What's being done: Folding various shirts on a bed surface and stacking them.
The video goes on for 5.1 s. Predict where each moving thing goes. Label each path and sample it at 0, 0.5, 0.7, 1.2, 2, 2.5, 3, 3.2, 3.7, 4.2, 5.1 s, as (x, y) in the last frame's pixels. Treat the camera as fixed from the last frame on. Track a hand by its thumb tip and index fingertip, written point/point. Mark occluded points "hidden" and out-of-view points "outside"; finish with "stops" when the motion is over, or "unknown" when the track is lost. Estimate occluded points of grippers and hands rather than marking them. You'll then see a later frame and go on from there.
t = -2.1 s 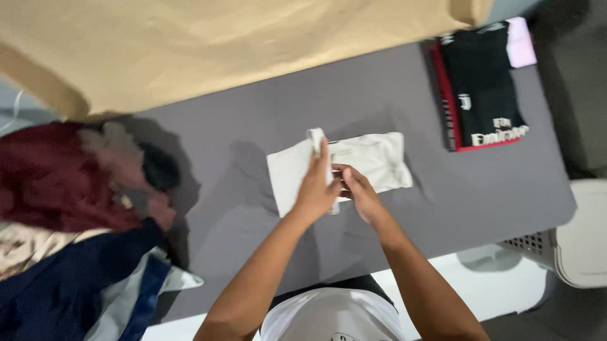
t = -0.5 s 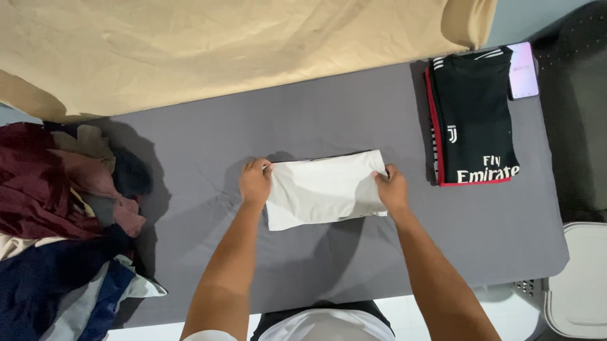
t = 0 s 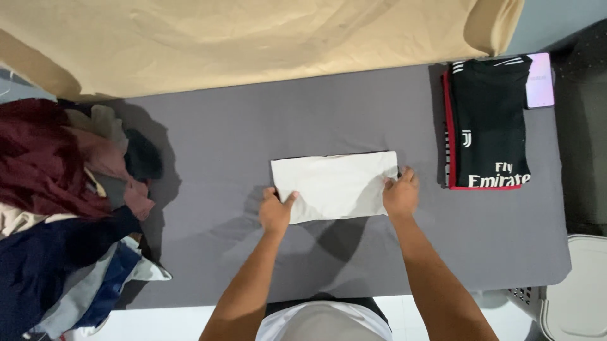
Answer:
white QUAD BOSS t-shirt: (335, 187) (317, 174) (283, 186) (262, 194) (281, 188) (277, 187) (280, 186) (277, 189) (264, 224) (341, 201) (499, 139)
left hand: (296, 193)/(273, 191) (303, 226)/(292, 194) (267, 270)/(249, 248) (219, 240)/(216, 232) (227, 195)/(229, 198) (276, 177)/(264, 152) (292, 225)/(284, 214) (303, 240)/(309, 235) (227, 194)/(250, 178) (302, 136)/(329, 125) (464, 64)/(491, 71)
right hand: (386, 180)/(403, 172) (295, 176)/(296, 186) (285, 181)/(285, 177) (350, 203)/(357, 198) (327, 236)/(330, 236) (342, 175)/(345, 173) (321, 208)/(336, 207) (318, 207)/(323, 203) (288, 257)/(289, 247) (355, 264)/(356, 258) (478, 196)/(477, 197)

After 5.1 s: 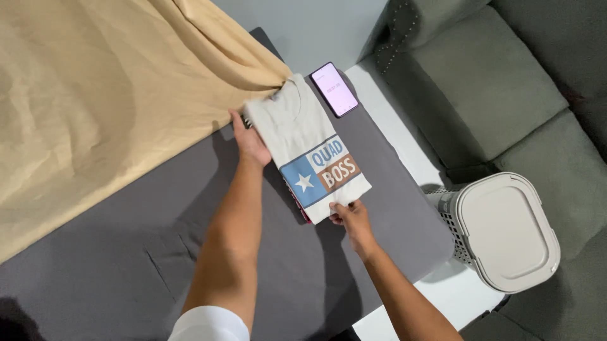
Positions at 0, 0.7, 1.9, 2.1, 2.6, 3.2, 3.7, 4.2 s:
white QUAD BOSS t-shirt: (307, 150) (288, 144) stops
maroon t-shirt: outside outside outside outside outside (127, 334) outside outside
left hand: (232, 109)/(265, 97) (271, 169)/(267, 163) outside outside outside outside outside outside
right hand: (333, 204)/(339, 200) (327, 229)/(330, 237) outside outside outside outside outside outside

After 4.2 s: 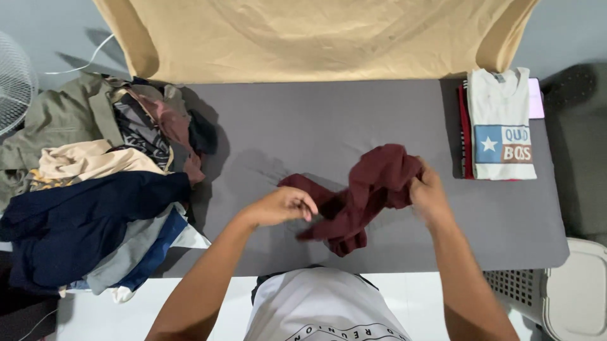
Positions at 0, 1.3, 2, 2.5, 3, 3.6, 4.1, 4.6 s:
maroon t-shirt: (365, 194) (338, 220) (306, 107) (290, 138) (287, 142) (295, 152) (283, 159) (304, 162)
left hand: (303, 223)/(314, 215) (285, 225)/(279, 215) (172, 121)/(180, 106) (259, 209)/(255, 197) (329, 202)/(326, 194) (335, 234)/(329, 233) (305, 219)/(291, 225) (226, 198)/(229, 206)
right hand: (404, 172)/(397, 159) (400, 219)/(398, 219) (478, 93)/(479, 101) (382, 191)/(379, 188) (361, 184)/(366, 188) (380, 213)/(390, 212) (374, 231)/(384, 227) (385, 223)/(388, 219)

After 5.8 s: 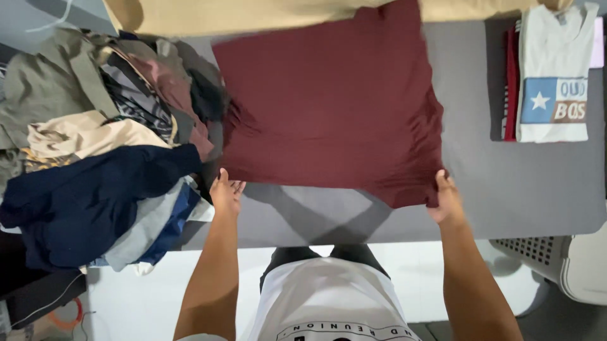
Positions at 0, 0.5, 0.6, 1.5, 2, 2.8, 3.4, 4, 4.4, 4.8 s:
maroon t-shirt: (332, 109) (327, 149) (324, 150) (344, 148) (352, 148) (346, 154) (332, 150) (356, 150) stops
left hand: (221, 169)/(227, 173) (215, 211)/(222, 220) (217, 222)/(220, 231) (415, 251)/(436, 231) (428, 256)/(437, 247) (403, 201)/(406, 160) (392, 193)/(392, 159) (399, 95)/(433, 69) (399, 86)/(404, 77) (392, 55)/(401, 38)
right hand: (444, 167)/(434, 160) (433, 206)/(428, 211) (429, 206)/(423, 207) (435, 181)/(449, 176) (424, 163)/(441, 151) (442, 174)/(445, 174) (409, 108)/(423, 102) (411, 110)/(423, 102) (427, 111)/(435, 110) (438, 116)/(446, 112)

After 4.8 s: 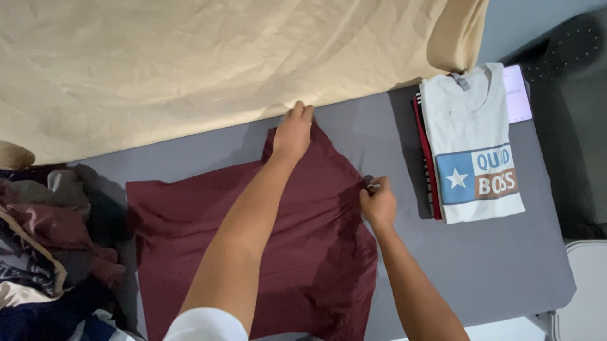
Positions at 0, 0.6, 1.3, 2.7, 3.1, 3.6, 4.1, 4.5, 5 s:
maroon t-shirt: (280, 237) (270, 245) (249, 241) (262, 239) (255, 224) (263, 222) (259, 233) (252, 220) (261, 201)
left hand: (301, 132)/(308, 113) (273, 133)/(260, 128) (139, 204)/(117, 204) (182, 284)/(157, 268) (188, 311)/(157, 315) (179, 313)/(172, 316) (171, 336)/(155, 339) (144, 304)/(125, 307) (214, 239)/(208, 233)
right hand: (363, 188)/(371, 183) (298, 164)/(301, 139) (247, 168)/(246, 152) (345, 252)/(367, 231) (362, 276)/(380, 271) (358, 309)/(365, 308) (370, 328)/(372, 314) (380, 250)/(384, 255) (376, 227)/(377, 223)

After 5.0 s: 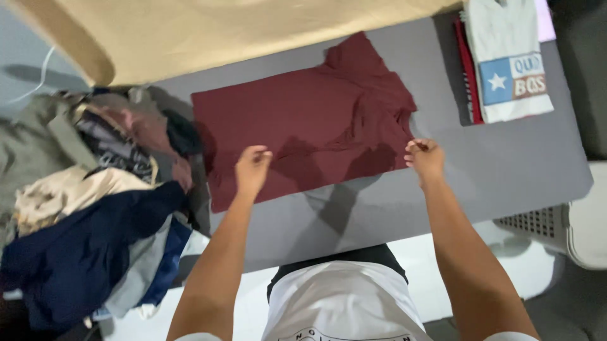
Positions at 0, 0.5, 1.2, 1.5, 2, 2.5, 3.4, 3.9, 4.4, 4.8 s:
left hand: (269, 153)/(263, 148) (369, 139)/(369, 124) (339, 121)/(331, 111) (303, 159)/(296, 147) (239, 190)/(238, 184) (214, 187)/(205, 184) (303, 163)/(298, 156) (345, 142)/(333, 133) (336, 139)/(331, 134) (337, 137)/(333, 135)
right hand: (412, 144)/(412, 142) (403, 162)/(413, 151) (411, 162)/(420, 161) (414, 158)/(423, 153) (332, 156)/(329, 146) (332, 147)/(334, 142) (395, 164)/(399, 155) (397, 135)/(403, 126) (414, 130)/(427, 116) (365, 123)/(369, 101)

